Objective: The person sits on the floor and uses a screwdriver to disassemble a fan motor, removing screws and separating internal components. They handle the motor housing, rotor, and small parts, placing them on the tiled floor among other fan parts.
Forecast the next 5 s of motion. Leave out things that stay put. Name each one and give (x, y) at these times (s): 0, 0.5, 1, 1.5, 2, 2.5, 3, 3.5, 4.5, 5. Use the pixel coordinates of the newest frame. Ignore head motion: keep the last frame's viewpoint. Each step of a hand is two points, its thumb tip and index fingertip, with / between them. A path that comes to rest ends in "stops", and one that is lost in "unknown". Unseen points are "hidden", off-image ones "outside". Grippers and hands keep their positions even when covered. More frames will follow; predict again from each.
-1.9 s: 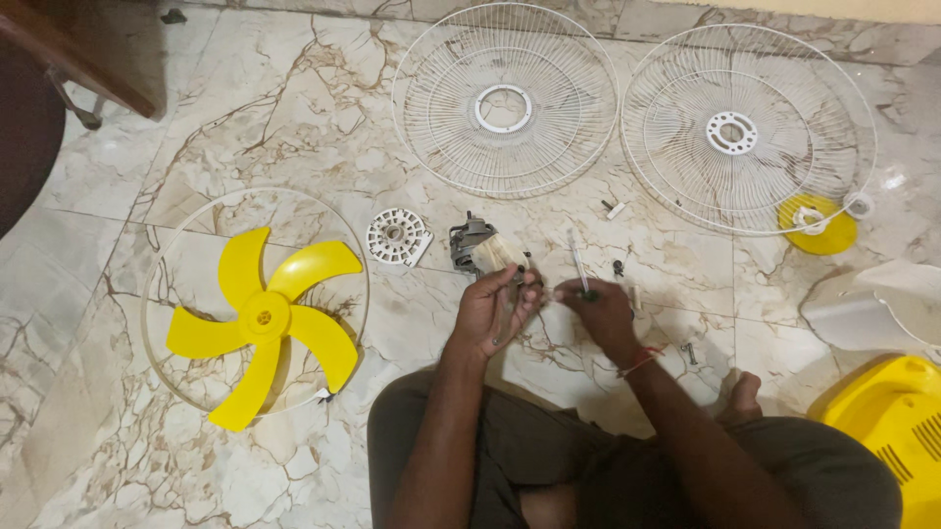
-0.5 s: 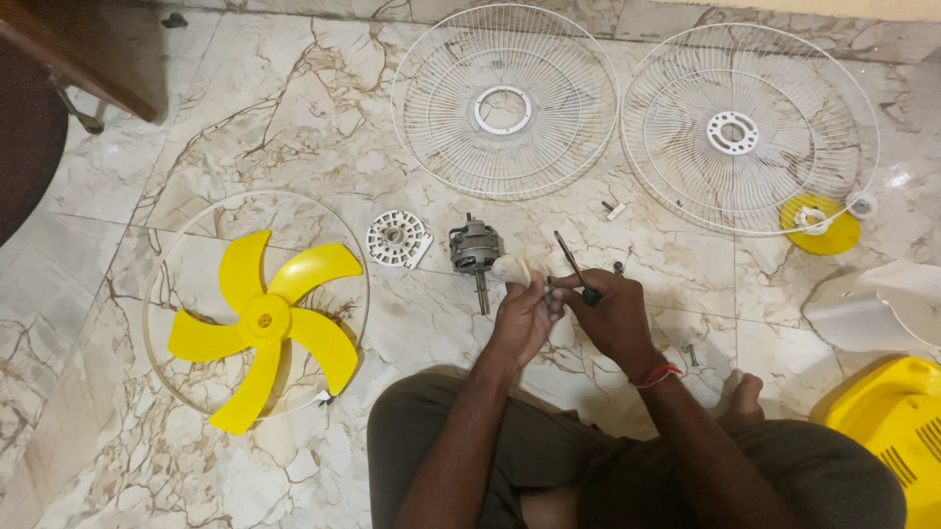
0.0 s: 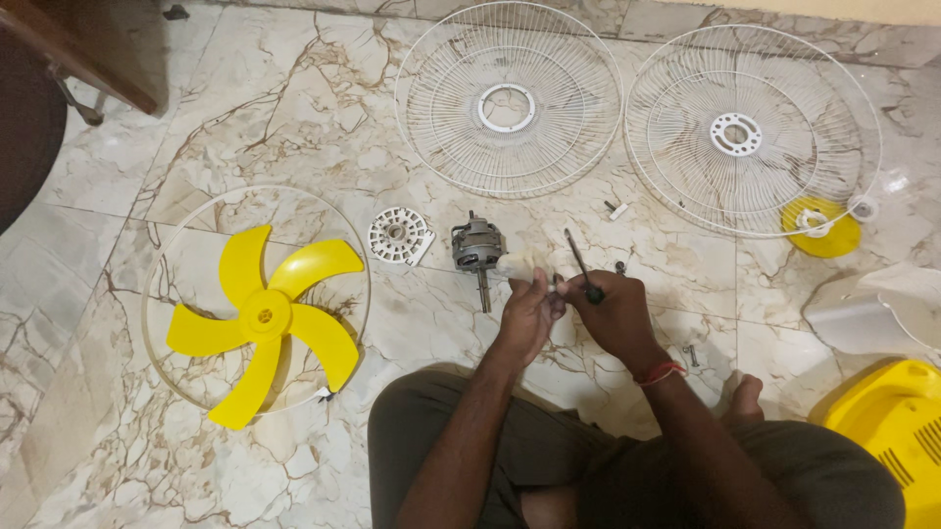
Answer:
green-handled screwdriver: (584, 270) (633, 294) (629, 289) (622, 290) (613, 289) (610, 287) (610, 287) (606, 291) (606, 309) (603, 304)
left hand: (535, 268)/(555, 272) (510, 259)/(548, 263) (537, 266)/(543, 282) (539, 268)/(545, 268) (514, 262)/(536, 256) (509, 260)/(534, 256) (508, 260)/(536, 258) (513, 262)/(537, 261) (523, 266)/(535, 275) (505, 259)/(524, 268)
right hand: (561, 289)/(564, 293) (654, 321)/(639, 284) (661, 297)/(660, 280) (655, 299)/(652, 281) (644, 300)/(639, 280) (639, 302)/(635, 279) (642, 301)/(635, 280) (638, 301)/(629, 280) (627, 319)/(636, 300) (620, 312)/(626, 305)

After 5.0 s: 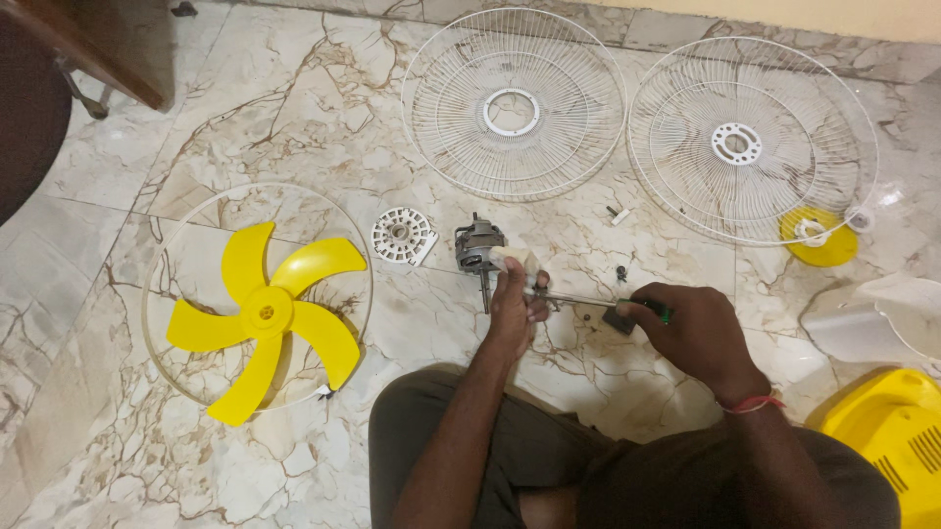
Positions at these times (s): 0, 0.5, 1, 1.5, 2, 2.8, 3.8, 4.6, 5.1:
green-handled screwdriver: (606, 304) (594, 308) (592, 308) (593, 306) (592, 307) (589, 311) stops
right hand: (623, 312)/(629, 306) (606, 320)/(613, 312) (604, 327)/(617, 304) (608, 325)/(617, 302) (603, 327)/(612, 309) (603, 326)/(610, 316) (596, 327)/(603, 322) (598, 327)/(607, 319) (596, 335)/(604, 329)

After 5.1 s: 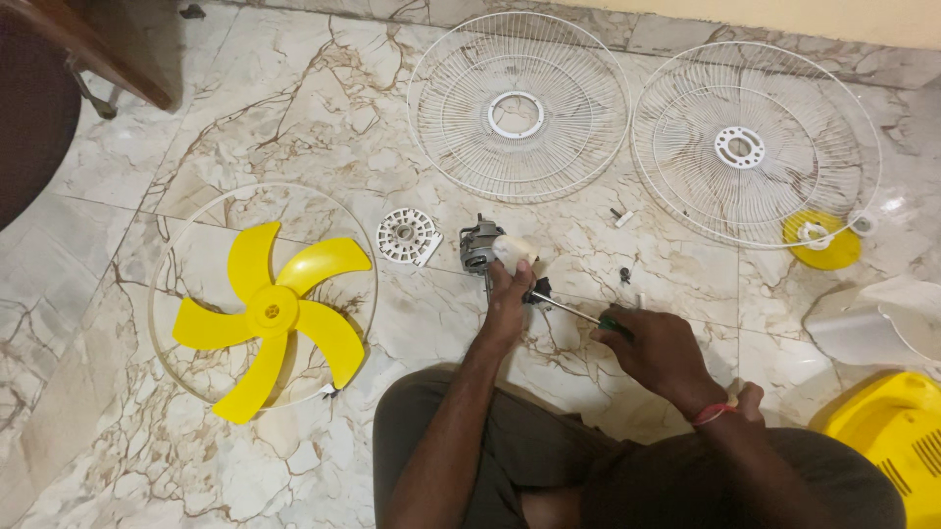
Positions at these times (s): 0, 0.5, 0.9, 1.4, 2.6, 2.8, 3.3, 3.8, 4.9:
green-handled screwdriver: (588, 317) (584, 310) (567, 319) (564, 322) (568, 319) (566, 324) (569, 314) (572, 321) (570, 324)
cream plastic gearbox with metal link: (516, 254) (509, 255) (501, 260) stops
left hand: (522, 263)/(522, 266) (493, 255)/(521, 251) (486, 258)/(514, 251) (503, 253)/(505, 253) (500, 257)/(502, 256) (503, 260)/(504, 258) (501, 257)/(505, 259) (510, 259)/(510, 258) (510, 252)/(513, 257)
right hand: (596, 335)/(605, 329) (593, 332)/(603, 312) (572, 336)/(583, 315) (573, 338)/(581, 325) (579, 338)/(590, 324) (582, 336)/(585, 337) (586, 333)/(593, 321) (586, 337)/(591, 326) (579, 345)/(590, 332)

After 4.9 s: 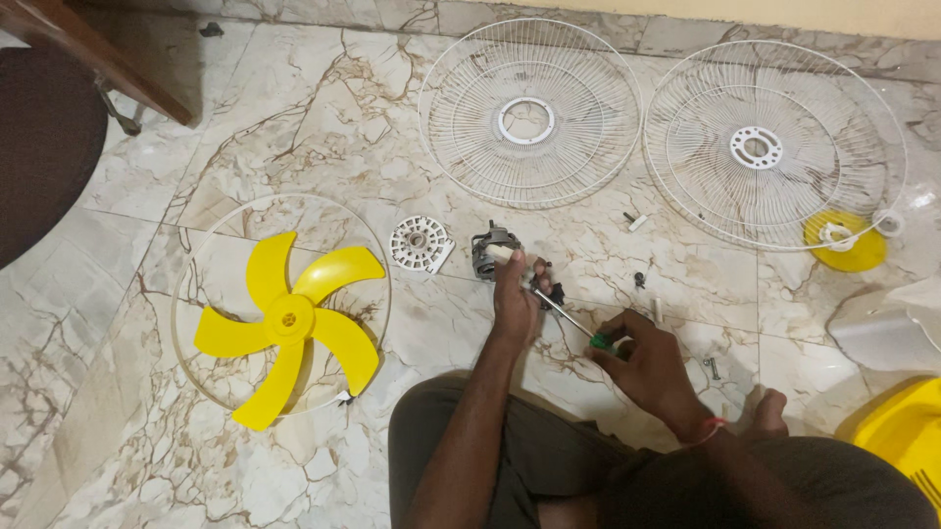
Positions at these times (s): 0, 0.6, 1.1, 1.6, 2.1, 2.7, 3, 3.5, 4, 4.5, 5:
green-handled screwdriver: (581, 328) (587, 331) (585, 329) (581, 334) (609, 327) (583, 351) (578, 356) (606, 379) stops
cream plastic gearbox with metal link: (507, 260) (519, 264) (513, 266) (516, 268) (505, 270) (490, 285) (490, 280) (488, 294) (495, 288) (495, 289) (501, 297)
left hand: (520, 255)/(524, 260) (528, 260)/(528, 262) (523, 262)/(524, 264) (530, 265)/(531, 269) (485, 250)/(506, 253) (462, 267)/(499, 259) (480, 277)/(504, 273) (492, 283)/(497, 283) (497, 281)/(502, 285) (499, 282)/(504, 287) (504, 285)/(509, 292)
right hand: (589, 348)/(601, 335) (600, 338)/(599, 348) (599, 338)/(607, 334) (592, 344)/(595, 342) (624, 347)/(623, 335) (588, 361)/(590, 343) (572, 363)/(573, 365) (579, 337)/(573, 334) (572, 322)/(571, 313) (570, 322)/(574, 313) (573, 315)/(574, 301)

